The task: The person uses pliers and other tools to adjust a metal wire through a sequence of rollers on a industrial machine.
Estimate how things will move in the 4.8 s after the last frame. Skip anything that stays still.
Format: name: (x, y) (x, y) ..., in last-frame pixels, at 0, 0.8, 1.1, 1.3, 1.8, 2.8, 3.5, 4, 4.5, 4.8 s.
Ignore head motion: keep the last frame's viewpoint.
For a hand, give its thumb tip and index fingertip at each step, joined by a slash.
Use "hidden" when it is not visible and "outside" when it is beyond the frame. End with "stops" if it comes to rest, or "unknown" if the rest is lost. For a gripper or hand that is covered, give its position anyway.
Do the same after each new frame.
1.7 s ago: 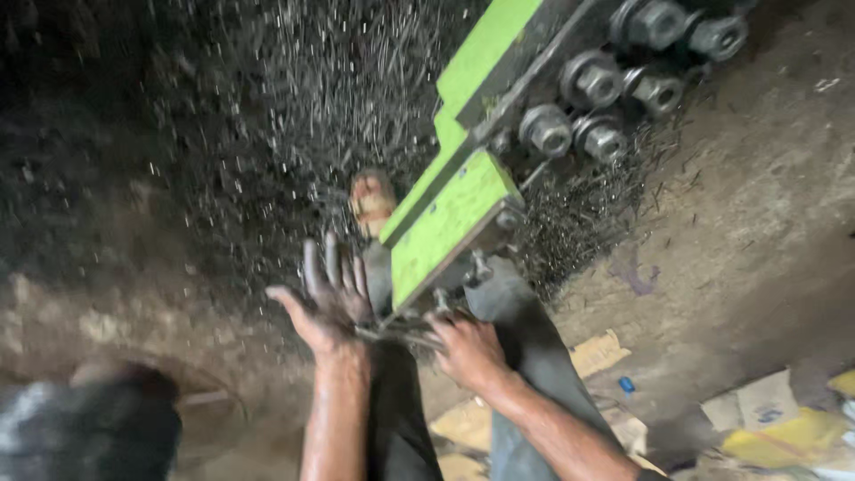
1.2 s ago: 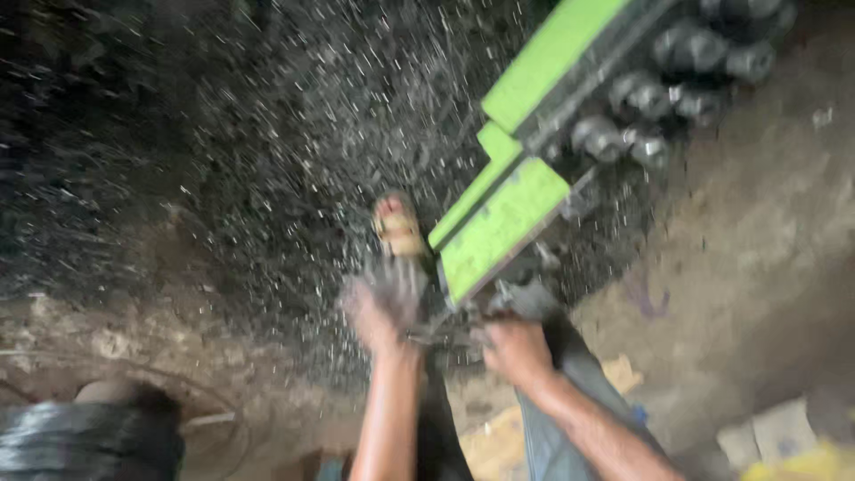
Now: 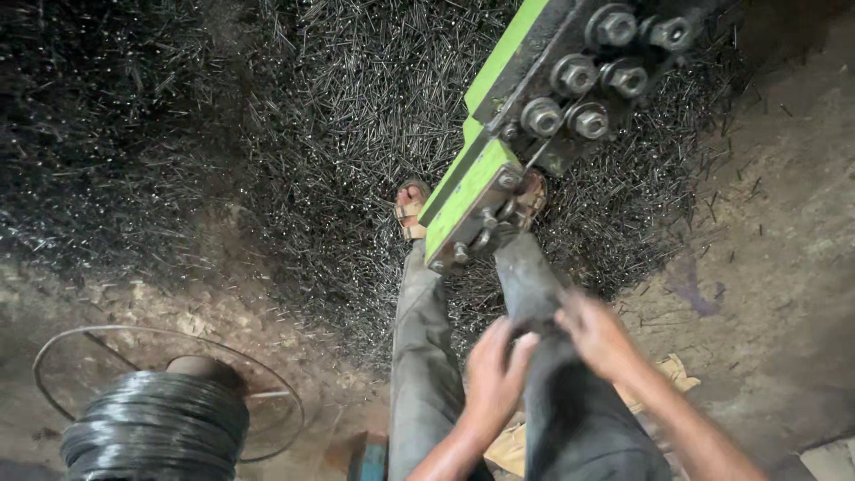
metal pliers: hidden (532, 201) (535, 195) (551, 216) (532, 214) (535, 229) (497, 247) (505, 272) (551, 240) (554, 267)
left hand: (527, 334)/(517, 312) (541, 206)/(538, 199) (547, 201)/(550, 189) (542, 200)/(549, 189) (561, 203)/(512, 209) (552, 264)/(562, 252) (542, 260)/(542, 256) (547, 280)/(517, 278) (570, 250)/(557, 245) (591, 284)/(583, 279)
right hand: (553, 311)/(556, 280) (564, 260)/(564, 200) (574, 254)/(564, 191) (575, 254)/(579, 194) (586, 237)/(588, 231) (549, 219)/(536, 229) (645, 188)/(640, 191) (550, 141)/(551, 143) (583, 205)/(583, 206) (590, 236)/(590, 234)

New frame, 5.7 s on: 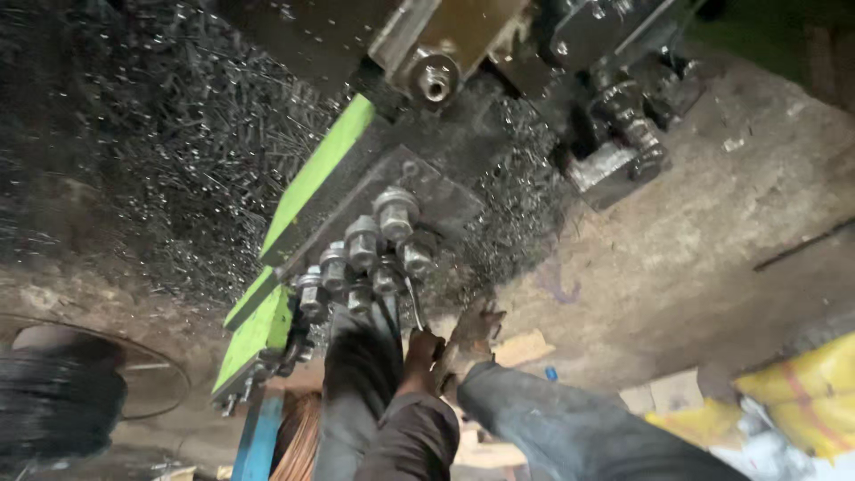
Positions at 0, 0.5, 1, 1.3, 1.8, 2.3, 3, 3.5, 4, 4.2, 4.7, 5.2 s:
metal pliers: (417, 310) (415, 287) (427, 279) (434, 273) (447, 263) (328, 322) (277, 313) (289, 289) (302, 297) (302, 306) (299, 301) (336, 282)
left hand: (458, 327)/(459, 329) (450, 281)/(450, 286) (438, 215)/(436, 220) (425, 219)/(422, 222) (437, 292)/(433, 288) (351, 369)/(354, 343) (296, 380)/(283, 369) (301, 342)/(303, 334) (329, 332)/(324, 302) (329, 332)/(334, 310) (329, 323)/(343, 312) (362, 310)/(365, 284)
right hand: (426, 344)/(436, 325) (436, 301)/(449, 277) (586, 206)/(606, 177) (596, 115)/(620, 77) (547, 186)/(555, 136) (336, 320)/(338, 315) (306, 285)/(318, 293) (308, 271)/(309, 277) (320, 315)/(317, 299) (422, 346)/(419, 322) (459, 339)/(450, 307) (550, 269)/(547, 240)

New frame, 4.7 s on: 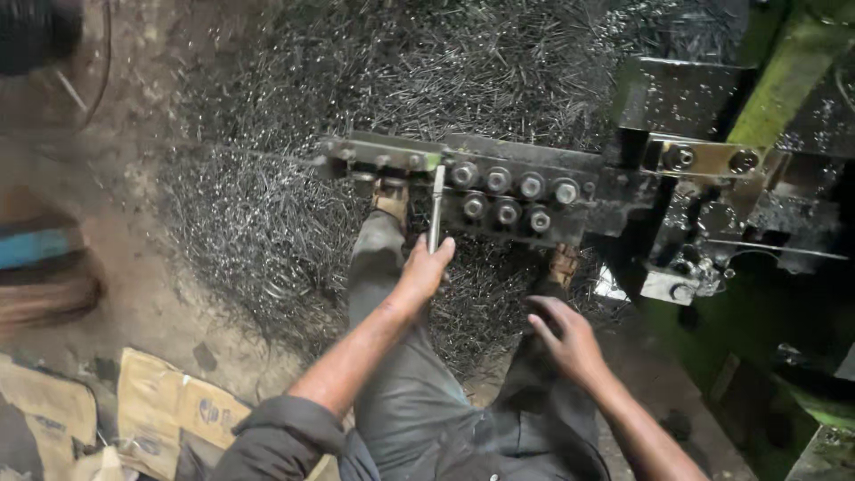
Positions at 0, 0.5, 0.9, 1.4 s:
metal pliers: (436, 211) (446, 227) (463, 237) (420, 228)
left hand: (447, 241)/(439, 246) (455, 257)/(449, 248) (494, 248)/(481, 255) (415, 253)/(404, 233)
right hand: (536, 320)/(539, 301) (572, 339)/(576, 324) (557, 335)/(561, 316) (539, 343)/(547, 324)

